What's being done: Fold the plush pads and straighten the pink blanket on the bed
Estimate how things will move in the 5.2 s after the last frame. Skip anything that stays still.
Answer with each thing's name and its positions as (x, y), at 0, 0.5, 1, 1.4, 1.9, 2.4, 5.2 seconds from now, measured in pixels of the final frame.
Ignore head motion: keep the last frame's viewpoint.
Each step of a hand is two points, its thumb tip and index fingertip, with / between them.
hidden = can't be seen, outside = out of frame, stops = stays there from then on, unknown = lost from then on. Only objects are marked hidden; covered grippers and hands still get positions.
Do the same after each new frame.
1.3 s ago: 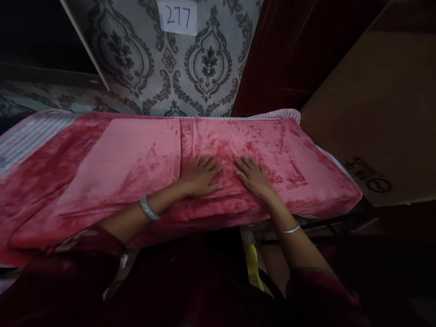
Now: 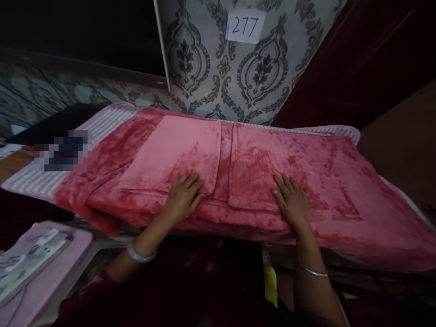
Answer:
pink plush pad: (223, 165) (223, 165) (223, 166) (222, 165) (222, 165) (222, 165) (206, 153)
left hand: (203, 191)/(203, 184) (200, 186)/(204, 185) (202, 190)/(208, 186) (211, 178)/(210, 156) (215, 186)/(215, 166) (209, 136)/(211, 130) (198, 118)/(202, 111)
right hand: (274, 189)/(274, 177) (274, 190)/(274, 176) (274, 190)/(274, 176) (273, 189)/(273, 177) (270, 186)/(268, 174) (198, 180)/(195, 161) (181, 103)/(184, 109)

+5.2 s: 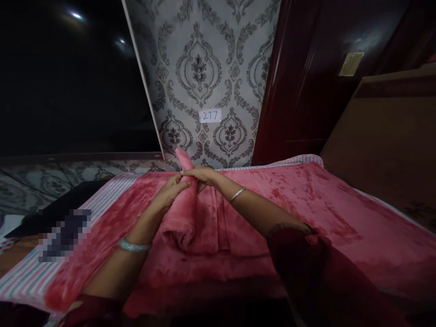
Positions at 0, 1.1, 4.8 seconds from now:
pink plush pad: (201, 211) (262, 209) (216, 212)
left hand: (192, 182)/(194, 175) (227, 195)/(220, 191) unknown
right hand: (178, 172)/(181, 174) (279, 186)/(275, 181) (274, 210)/(268, 204)

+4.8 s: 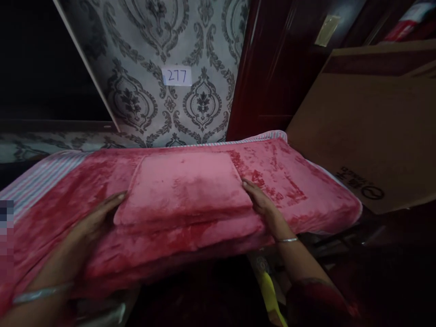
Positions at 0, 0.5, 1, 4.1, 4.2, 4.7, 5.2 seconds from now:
pink plush pad: (185, 191) (185, 195) (186, 194) (193, 193) stops
right hand: (241, 184)/(237, 178) (241, 195)/(239, 183) (248, 214)/(243, 192) (228, 162)/(231, 156) (234, 170)/(237, 162) (241, 195)/(245, 179) (241, 202)/(245, 185)

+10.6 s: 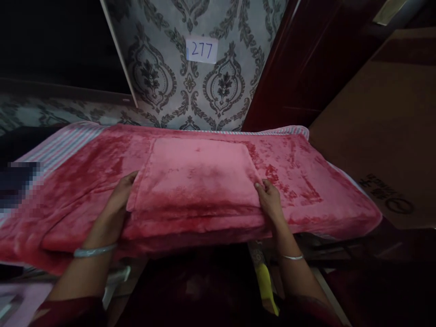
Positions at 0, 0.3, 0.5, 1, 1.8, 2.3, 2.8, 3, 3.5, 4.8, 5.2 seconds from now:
pink plush pad: (196, 179) (199, 178) (200, 177) (202, 176) (207, 179) (207, 180) (207, 180) (207, 181) (198, 177) (198, 180) (199, 181)
left hand: (157, 179)/(154, 175) (154, 196)/(154, 184) (148, 208)/(151, 195) (150, 199)/(149, 193) (149, 203)/(157, 199) (151, 197)/(157, 186) (145, 204)/(151, 197) (144, 212)/(151, 206) (152, 196)/(153, 191) (135, 193)/(136, 190) (206, 151)/(198, 141)
right hand: (254, 183)/(254, 187) (258, 190)/(257, 190) (260, 195)/(261, 201) (260, 199)/(264, 206) (258, 200)/(260, 206) (258, 201)/(260, 206) (258, 201)/(259, 205) (264, 200)/(268, 197) (262, 198)/(262, 198) (264, 197)/(262, 190) (215, 146)/(218, 136)

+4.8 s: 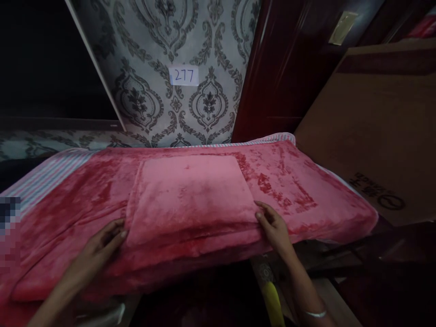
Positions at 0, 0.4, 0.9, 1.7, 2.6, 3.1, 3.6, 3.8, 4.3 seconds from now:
left hand: (123, 222)/(125, 217) (196, 168)/(189, 158) (197, 174)/(190, 163) (171, 172)/(163, 164) (148, 181)/(133, 173) (144, 186)/(129, 167) (137, 198)/(125, 186) (141, 203)/(128, 183) (157, 217)/(156, 197)
right hand: (259, 210)/(257, 202) (205, 162)/(208, 152) (207, 167)/(209, 160) (208, 167)/(210, 161) (233, 180)/(235, 168) (234, 177)/(235, 162) (234, 188)/(234, 175) (234, 196)/(235, 177) (224, 213)/(220, 198)

